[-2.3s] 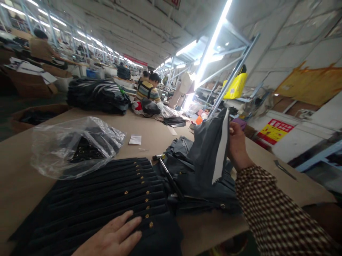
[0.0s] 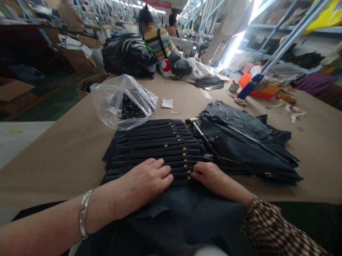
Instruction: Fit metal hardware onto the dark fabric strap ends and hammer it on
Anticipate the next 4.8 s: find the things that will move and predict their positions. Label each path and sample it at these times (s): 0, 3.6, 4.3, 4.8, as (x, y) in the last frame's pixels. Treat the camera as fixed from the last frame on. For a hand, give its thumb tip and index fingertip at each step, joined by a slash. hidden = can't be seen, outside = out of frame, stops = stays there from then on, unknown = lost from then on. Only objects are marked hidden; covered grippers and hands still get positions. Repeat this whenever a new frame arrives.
handful of black zipper pull tabs: hidden (137, 119) (124, 123) (115, 125)
left hand: (163, 184)/(168, 181) (144, 108)/(141, 113) unknown
right hand: (192, 174)/(196, 179) (157, 115)/(154, 116) (135, 129)/(135, 132) (134, 127)/(131, 130)

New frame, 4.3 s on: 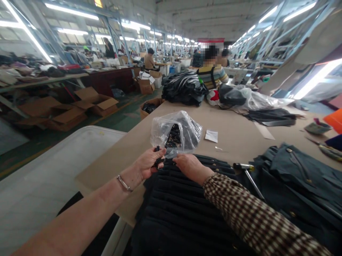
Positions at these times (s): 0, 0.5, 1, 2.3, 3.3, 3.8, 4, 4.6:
handful of black zipper pull tabs: (172, 160) (164, 159) (192, 153) (208, 150) (208, 151) (207, 150) (207, 151) (203, 148)
black pull tab with metal fitting: hidden hidden (209, 148) (212, 156) (212, 156) (211, 156) (211, 156) hidden
right hand: (178, 163)/(177, 165) (178, 162)/(174, 162) (210, 143)/(210, 144) (218, 159)/(213, 160) (218, 161)/(213, 161) (217, 161)/(212, 161) (217, 161)/(212, 161) (204, 156)/(203, 157)

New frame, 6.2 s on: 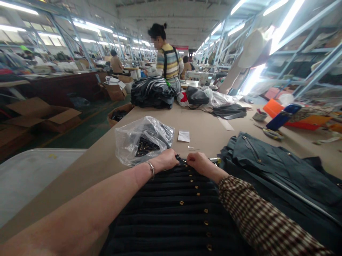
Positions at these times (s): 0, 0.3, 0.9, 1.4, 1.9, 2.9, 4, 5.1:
handful of black zipper pull tabs: hidden (179, 155) (181, 159) (181, 160) (176, 160) (183, 162) (182, 157) (185, 165)
black pull tab with metal fitting: hidden hidden hidden hidden (189, 157) (189, 167) hidden hidden
black pull tab with metal fitting: hidden hidden hidden hidden hidden hidden (186, 156) (191, 171)
right hand: (189, 163)/(186, 164) (180, 154)/(178, 153) (183, 157)/(181, 158) (187, 158)/(183, 158) (192, 157)/(190, 157) (194, 170)/(189, 170) (188, 155)/(188, 156) (196, 173)/(191, 174)

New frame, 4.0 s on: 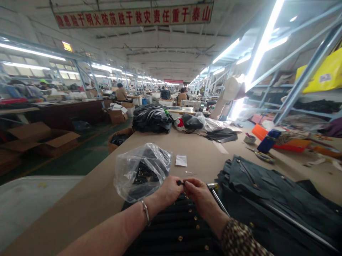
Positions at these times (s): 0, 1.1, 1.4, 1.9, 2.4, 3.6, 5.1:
handful of black zipper pull tabs: (179, 183) (183, 192) (183, 193) (184, 195) (181, 193) (184, 194) (179, 197)
black pull tab with metal fitting: (183, 183) (189, 199) (189, 200) (189, 200) (188, 199) (187, 198) hidden
left hand: (189, 185)/(186, 191) (186, 202)/(184, 203) (185, 202)/(183, 203) (186, 202)/(181, 202) (181, 201)/(180, 203) (182, 203)/(182, 203) (187, 194)/(186, 199)
right hand: (185, 181)/(185, 182) (194, 202)/(189, 203) (195, 203)/(191, 205) (195, 203)/(191, 205) (195, 203)/(189, 203) (194, 203)/(189, 204) (189, 195)/(189, 196)

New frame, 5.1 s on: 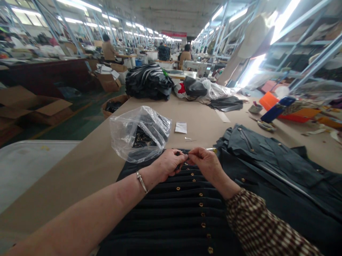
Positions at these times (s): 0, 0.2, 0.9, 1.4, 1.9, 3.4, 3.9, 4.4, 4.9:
handful of black zipper pull tabs: (178, 158) (180, 156) (184, 162) (185, 161) (177, 165) (185, 163) (186, 164) (186, 167) (183, 166)
black pull tab with metal fitting: (188, 154) (187, 162) (187, 166) (188, 165) hidden hidden hidden hidden hidden
left hand: (187, 156)/(186, 159) (186, 162)/(184, 165) (185, 165)/(182, 167) (185, 165)/(182, 166) (189, 152)/(187, 161) (189, 171)/(188, 173) (188, 171)/(186, 175) (187, 171)/(185, 174) (188, 170)/(189, 168)
right hand: (189, 156)/(189, 157) (190, 163)/(186, 164) (193, 169)/(189, 171) (193, 169)/(190, 168) (184, 163)/(180, 162) (194, 171)/(189, 168) (197, 174)/(193, 175) (198, 174)/(193, 175) (184, 168)/(182, 166)

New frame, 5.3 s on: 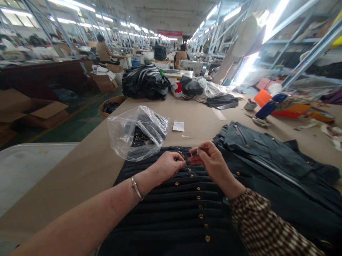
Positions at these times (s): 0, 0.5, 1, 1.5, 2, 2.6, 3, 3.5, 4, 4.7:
handful of black zipper pull tabs: (176, 161) (182, 162) (185, 167) (177, 172) (175, 176) (169, 177) (168, 177) (170, 178) (169, 177) (179, 177)
black pull tab with metal fitting: (194, 153) (191, 168) (191, 172) hidden hidden hidden hidden hidden hidden hidden
left hand: (186, 163)/(185, 166) (189, 170)/(187, 171) (186, 173)/(187, 177) (188, 163)/(185, 170) (186, 157)/(185, 167) (175, 181)/(175, 185) (172, 180)/(171, 185) (172, 181)/(170, 185) (174, 182)/(178, 173) (190, 180)/(187, 186)
right hand: (196, 151)/(196, 152) (194, 169)/(188, 168) (197, 174)/(192, 176) (192, 167)/(189, 170) (177, 172)/(176, 170) (181, 184)/(181, 186) (182, 183)/(178, 185) (181, 181)/(180, 184) (176, 177)/(172, 177) (192, 177)/(190, 180)

